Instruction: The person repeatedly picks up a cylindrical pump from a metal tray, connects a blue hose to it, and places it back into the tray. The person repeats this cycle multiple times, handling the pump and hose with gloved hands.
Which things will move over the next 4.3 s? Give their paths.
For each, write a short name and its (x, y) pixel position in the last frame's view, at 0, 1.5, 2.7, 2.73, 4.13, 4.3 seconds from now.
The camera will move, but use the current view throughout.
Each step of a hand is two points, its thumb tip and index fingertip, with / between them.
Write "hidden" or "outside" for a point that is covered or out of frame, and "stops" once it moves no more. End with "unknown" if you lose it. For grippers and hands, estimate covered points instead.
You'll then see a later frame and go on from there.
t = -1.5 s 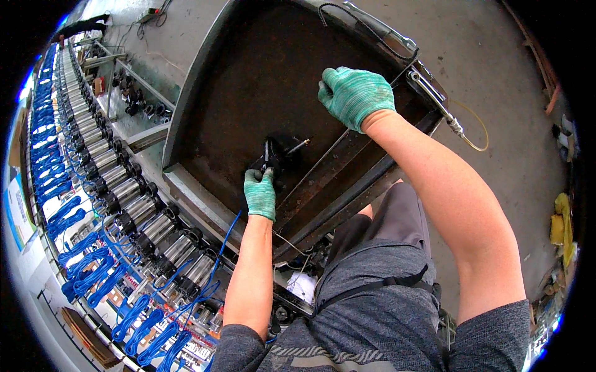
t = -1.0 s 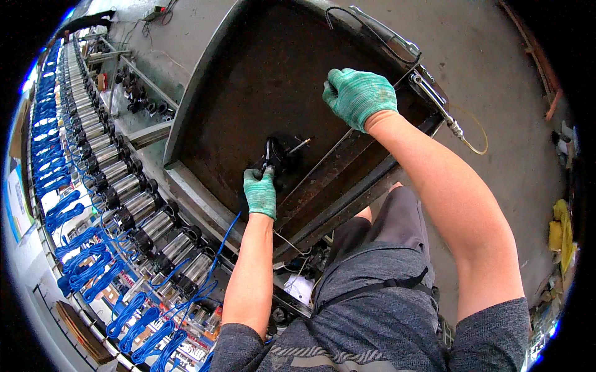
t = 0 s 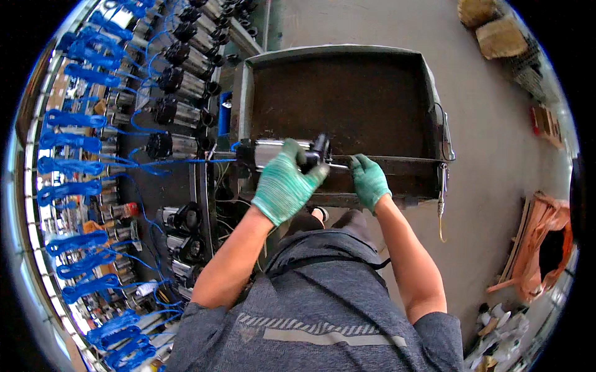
steel and black cylindrical pump with blue cable: (282, 153) (322, 183) (324, 177) (327, 178) (330, 180) (332, 180)
thin metal socket wrench: hidden (264, 186) (264, 181) (266, 180) (253, 175) (246, 178)
left hand: (321, 170)/(301, 164) (253, 179)/(255, 182) (254, 181)/(255, 176) (252, 180)/(254, 176) (239, 179)/(243, 179) (231, 178)/(234, 179)
right hand: (351, 158)/(351, 163) (371, 185)/(371, 180) (384, 188)/(384, 186) (383, 188)/(383, 186) (381, 181)/(380, 176) (383, 181)/(381, 176)

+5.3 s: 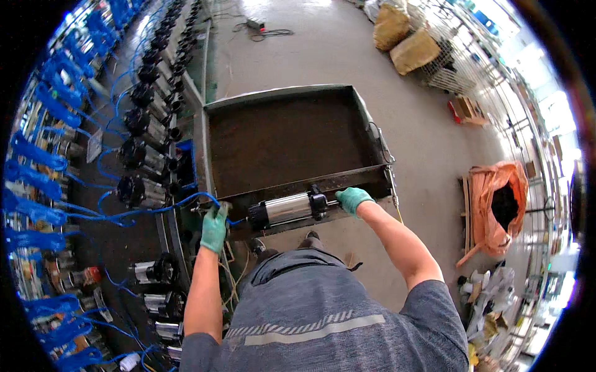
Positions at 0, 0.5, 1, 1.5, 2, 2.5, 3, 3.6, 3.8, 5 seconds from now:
steel and black cylindrical pump with blue cable: (287, 209) (283, 211) (282, 210) (341, 194) (352, 192) (338, 193) (284, 209) (333, 195) (330, 194) (157, 230)
left hand: (226, 204)/(228, 205) (242, 229)/(245, 233) (227, 219)/(234, 229) (248, 203)/(261, 220) (293, 205)/(299, 217) (296, 208)/(301, 217) (207, 216)/(216, 223) (262, 191)/(280, 202) (265, 194)/(281, 204) (108, 236)/(121, 233)
right hand: (345, 202)/(342, 199) (335, 190)/(327, 194) (339, 206)/(337, 200) (383, 191)/(389, 190) (372, 197)/(374, 194) (353, 193)/(353, 189) (312, 199)/(319, 189) (348, 193)/(348, 187) (350, 195)/(349, 187) (165, 219)/(174, 207)

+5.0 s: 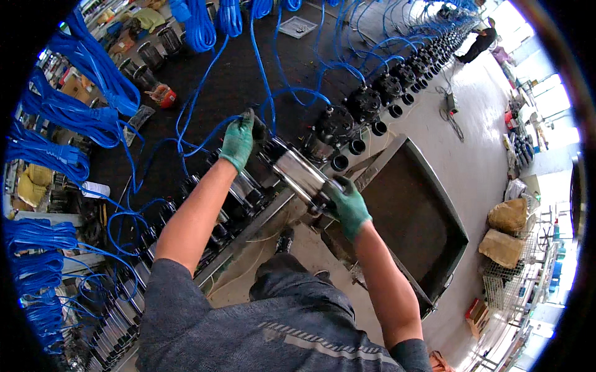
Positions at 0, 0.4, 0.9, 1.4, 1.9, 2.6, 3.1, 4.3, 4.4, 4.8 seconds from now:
steel and black cylindrical pump with blue cable: (298, 172) (269, 152) (264, 148) stops
steel and black cylindrical pump with blue cable: (327, 135) (327, 135) (331, 133) (370, 179) (373, 265) (372, 267) (364, 258) stops
left hand: (249, 110)/(262, 124) (240, 101)/(241, 107) (323, 112)/(328, 108) (401, 165)/(387, 179) (357, 219)/(354, 235) (353, 247)/(346, 239) (355, 260)/(351, 239) stops
right hand: (327, 183)/(332, 177) (282, 160)/(294, 160) (364, 242)/(360, 239) (374, 257)/(369, 251) (402, 293)/(405, 282) (394, 290)/(408, 280) (406, 322)/(410, 325) (390, 295)/(392, 288) (389, 293)/(389, 287) (404, 291)/(396, 287)

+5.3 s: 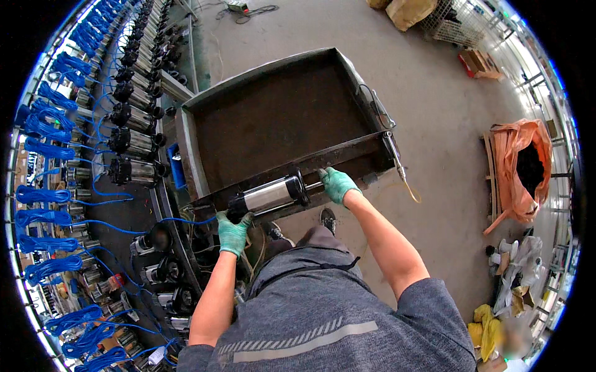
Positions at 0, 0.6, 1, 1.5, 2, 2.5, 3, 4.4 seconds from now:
metal air fitting with yellow hose: (395, 155) (395, 155) (395, 155) (395, 155) (395, 155) (395, 155) (388, 144) (345, 191)
right hand: (320, 172)/(324, 175) (323, 168)/(328, 185) (325, 174)/(324, 177) (325, 179)/(325, 179) (326, 181)/(323, 177) (347, 163)/(350, 158) (379, 132)/(389, 130) (335, 172)/(332, 176)

